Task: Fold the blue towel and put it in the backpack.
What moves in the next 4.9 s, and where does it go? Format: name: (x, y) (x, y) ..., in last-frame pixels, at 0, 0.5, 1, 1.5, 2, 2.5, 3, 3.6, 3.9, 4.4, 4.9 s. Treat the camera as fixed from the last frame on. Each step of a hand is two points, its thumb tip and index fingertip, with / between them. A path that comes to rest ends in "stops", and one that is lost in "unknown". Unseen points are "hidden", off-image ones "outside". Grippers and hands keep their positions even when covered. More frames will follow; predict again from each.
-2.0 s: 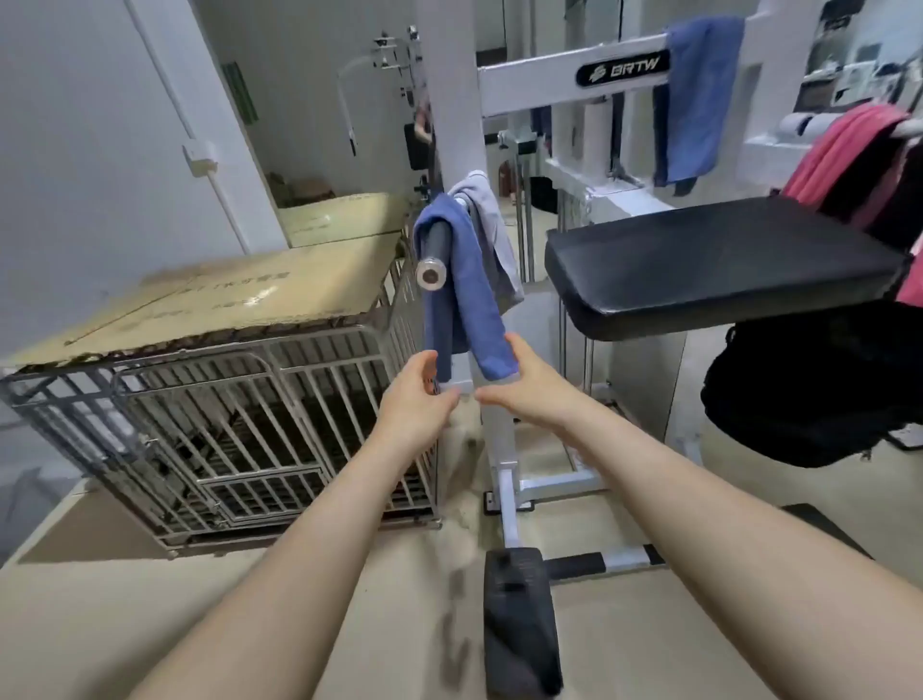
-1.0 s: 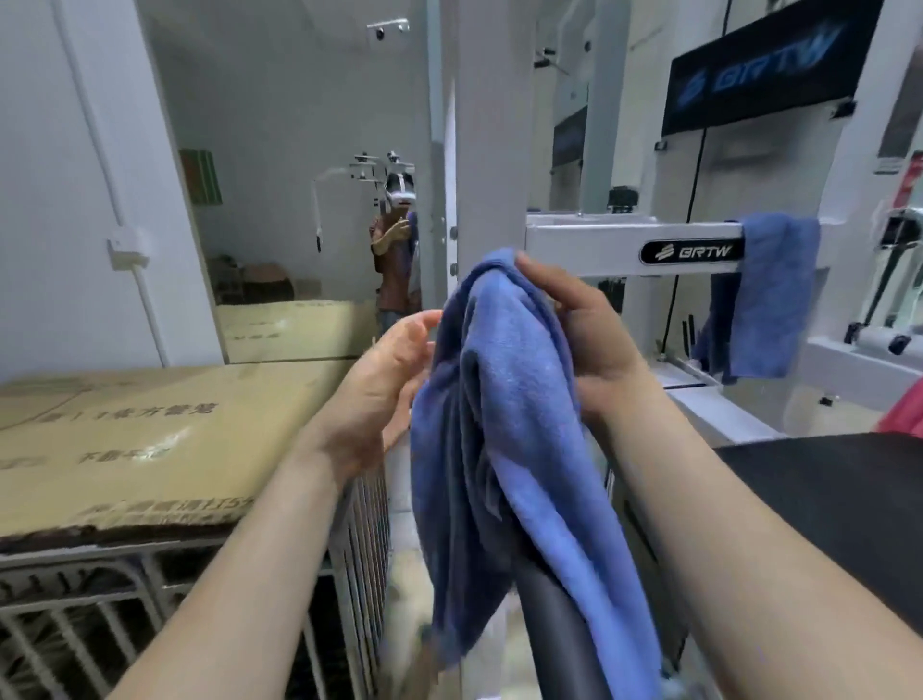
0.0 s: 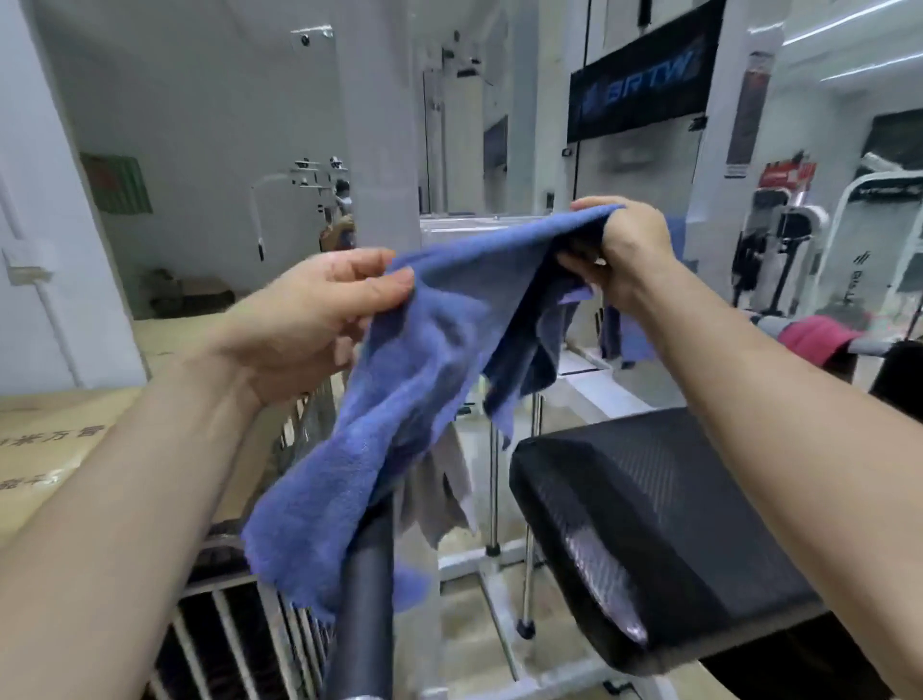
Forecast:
blue towel: (418, 368) (768, 552) outside (744, 541) (750, 510) (729, 508) (769, 493) (708, 518) (761, 532) (757, 516) (792, 528)
left hand: (432, 285)/(437, 295) (733, 456)/(747, 471) (662, 650)/(693, 664) (526, 427)/(525, 433) (719, 453)/(666, 425) (846, 465)/(811, 429) (901, 432)/(851, 403) (631, 464)/(592, 423) (768, 465)/(765, 452) outside (720, 432)/(704, 434)
right hand: (583, 222)/(578, 207) (794, 414)/(770, 435) outside (763, 394)/(760, 403) (703, 408)/(681, 399) (789, 424)/(756, 446) (805, 378)/(781, 360) (681, 415)/(658, 395) (710, 439)/(654, 409) (729, 391)/(751, 392) (733, 426)/(715, 418)

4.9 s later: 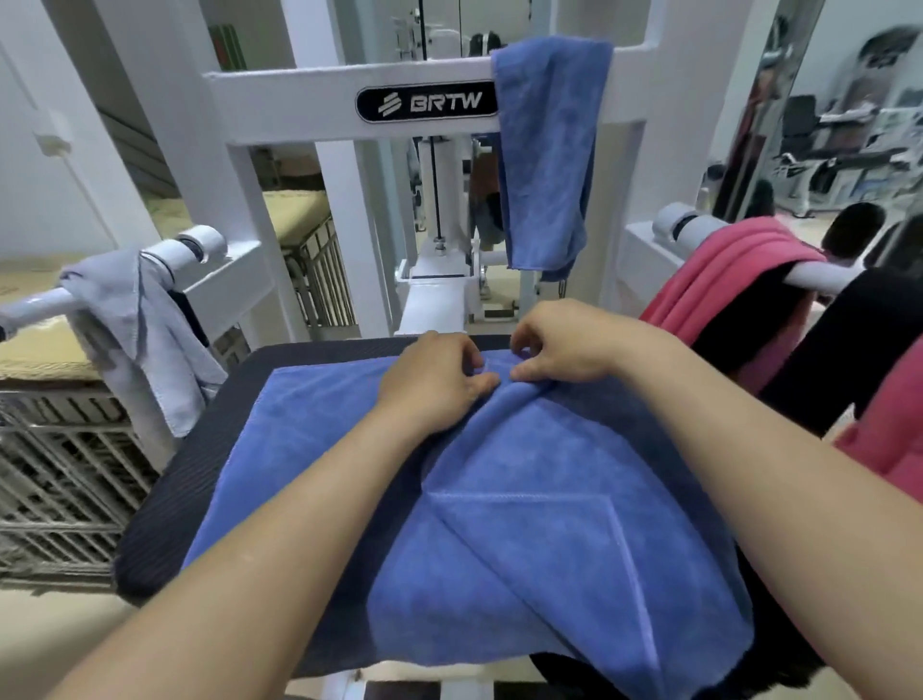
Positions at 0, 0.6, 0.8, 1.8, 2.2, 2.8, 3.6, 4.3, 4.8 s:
blue towel: (490, 512) (396, 512) (405, 494) (314, 494) (192, 471) (123, 353) outside (336, 510) (380, 483)
left hand: (492, 375)/(477, 373) (296, 331)/(297, 340) (267, 359)/(281, 362) (239, 362)/(229, 351) (21, 264)/(11, 258) outside outside (120, 411)/(168, 387) (227, 356)/(260, 339)
right hand: (511, 370)/(511, 356) (339, 352)/(342, 357) (331, 360)/(338, 361) (224, 375)/(239, 375) (342, 388)/(371, 362) (293, 167)/(271, 162) (25, 51)/(88, 72) (483, 387)/(504, 382) (501, 334)/(504, 326)

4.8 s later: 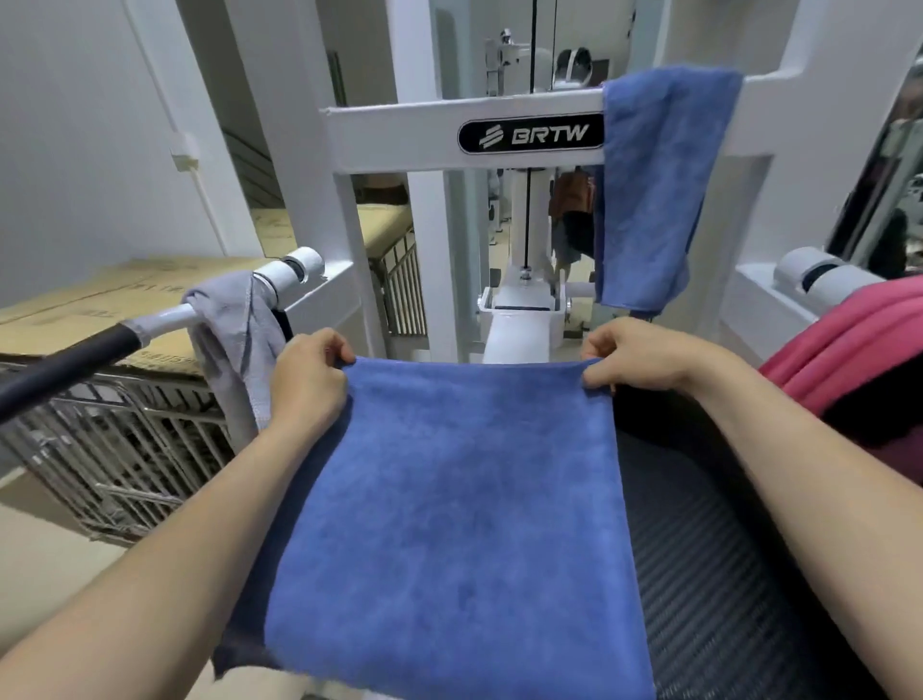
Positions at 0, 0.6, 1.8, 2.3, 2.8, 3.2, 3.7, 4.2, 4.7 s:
blue towel: (454, 527) (515, 494) (529, 495) (529, 487) (487, 510) (432, 490) (443, 499) (453, 532) (450, 592)
left hand: (318, 378)/(350, 365) (531, 330)/(547, 323) (583, 329)/(575, 336) (583, 334)/(583, 320) (486, 447)/(506, 450) outside/(414, 570) (313, 611)/(353, 580) (266, 634)/(268, 645) (245, 568)/(254, 571)
right hand: (593, 382)/(598, 375) (584, 346)/(581, 329) (586, 353)/(587, 320) (580, 344)/(592, 316) (528, 436)/(514, 407) (421, 646)/(422, 534) (424, 658)/(436, 588) (684, 671)/(632, 637) (664, 508)/(665, 524)

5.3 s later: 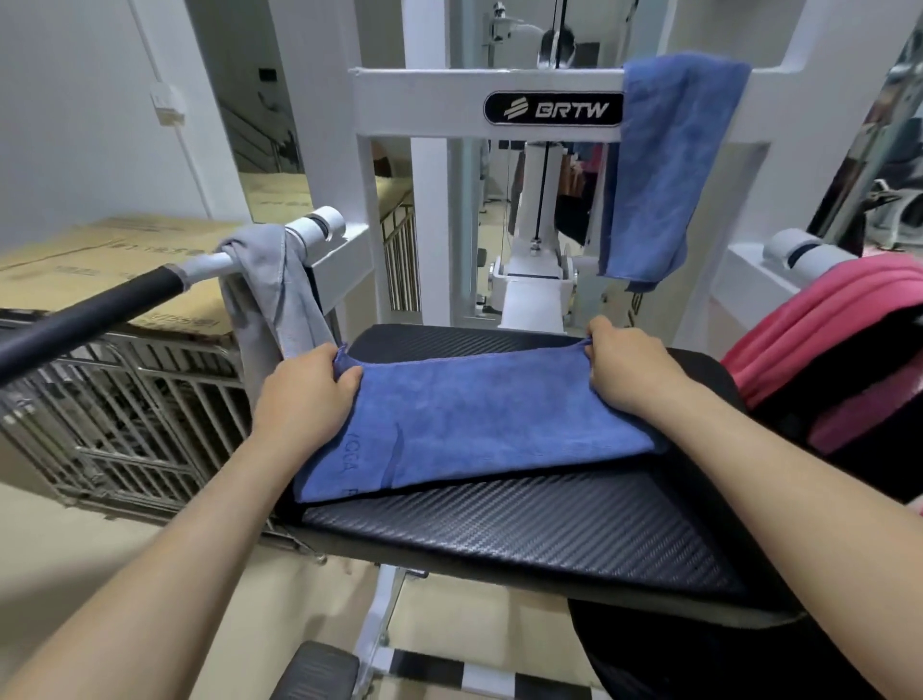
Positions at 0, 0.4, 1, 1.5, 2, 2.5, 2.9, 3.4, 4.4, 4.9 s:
blue towel: (476, 419) (480, 423) (425, 400) (432, 414) (426, 558) (405, 470) (403, 467) (410, 462) (408, 375) (466, 395)
left hand: (354, 359)/(336, 371) (358, 379)/(354, 384) (370, 528)/(388, 477) (372, 505)/(398, 485) (374, 561)/(385, 562) (336, 406)/(372, 476) (355, 431)/(325, 481) (345, 388)/(310, 413) (363, 341)/(335, 293) (442, 444)/(459, 398)
right hand: (597, 350)/(598, 344) (598, 349)/(615, 354) (374, 479)/(383, 418) (424, 569)/(414, 468) (501, 550)/(491, 546) (411, 381)/(428, 387) (404, 372)/(424, 382) (401, 380)/(414, 354) (454, 386)/(453, 314) (516, 382)/(502, 392)

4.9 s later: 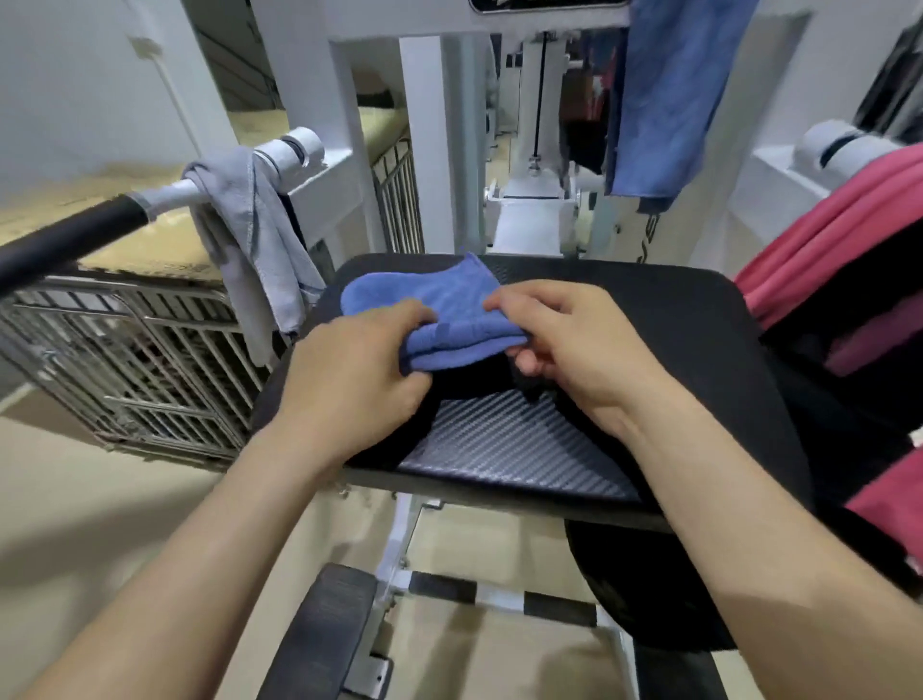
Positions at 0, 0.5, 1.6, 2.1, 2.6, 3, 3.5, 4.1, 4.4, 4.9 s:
blue towel: (440, 315) outside outside outside hidden hidden outside outside outside outside
black backpack: (678, 577) (678, 577) (713, 524) (825, 664) outside outside outside outside outside outside
left hand: (416, 367)/(434, 320) (824, 604)/(776, 519) (609, 602)/(618, 597) outside outside outside outside outside outside outside
right hand: (493, 299)/(478, 310) (898, 631)/(831, 609) (870, 584)/(833, 558) outside outside outside outside outside/(673, 654) (728, 663)/(722, 672) (751, 678)/(754, 683)

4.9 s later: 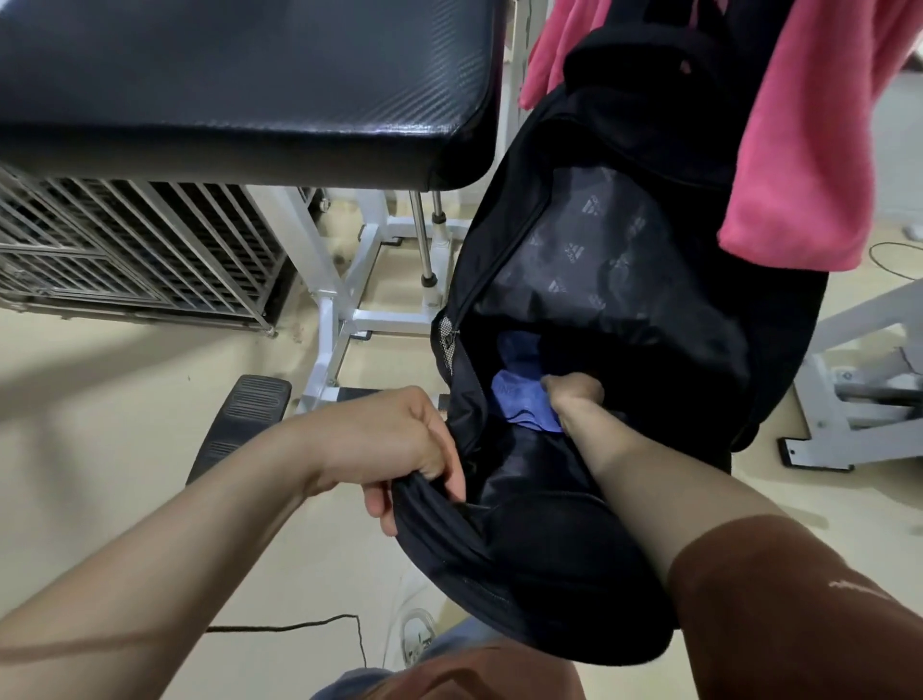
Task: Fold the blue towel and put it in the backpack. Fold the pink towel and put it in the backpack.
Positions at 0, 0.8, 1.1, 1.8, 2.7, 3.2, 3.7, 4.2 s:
blue towel: (525, 400) (498, 436) (498, 436) hidden hidden hidden hidden hidden
pink towel: (810, 137) (810, 137) (810, 137) (810, 137) outside outside (193, 35) (237, 105)
black backpack: (606, 354) (601, 398) (562, 377) (562, 237) (483, 355) stops
left hand: (424, 477)/(460, 509) (417, 497)/(456, 538) (403, 481)/(436, 506) (521, 295)/(564, 286) outside outside outside outside
right hand: (542, 377)/(552, 386) (504, 450)/(500, 432) (445, 431)/(447, 448) (811, 179)/(838, 96) outside outside outside outside

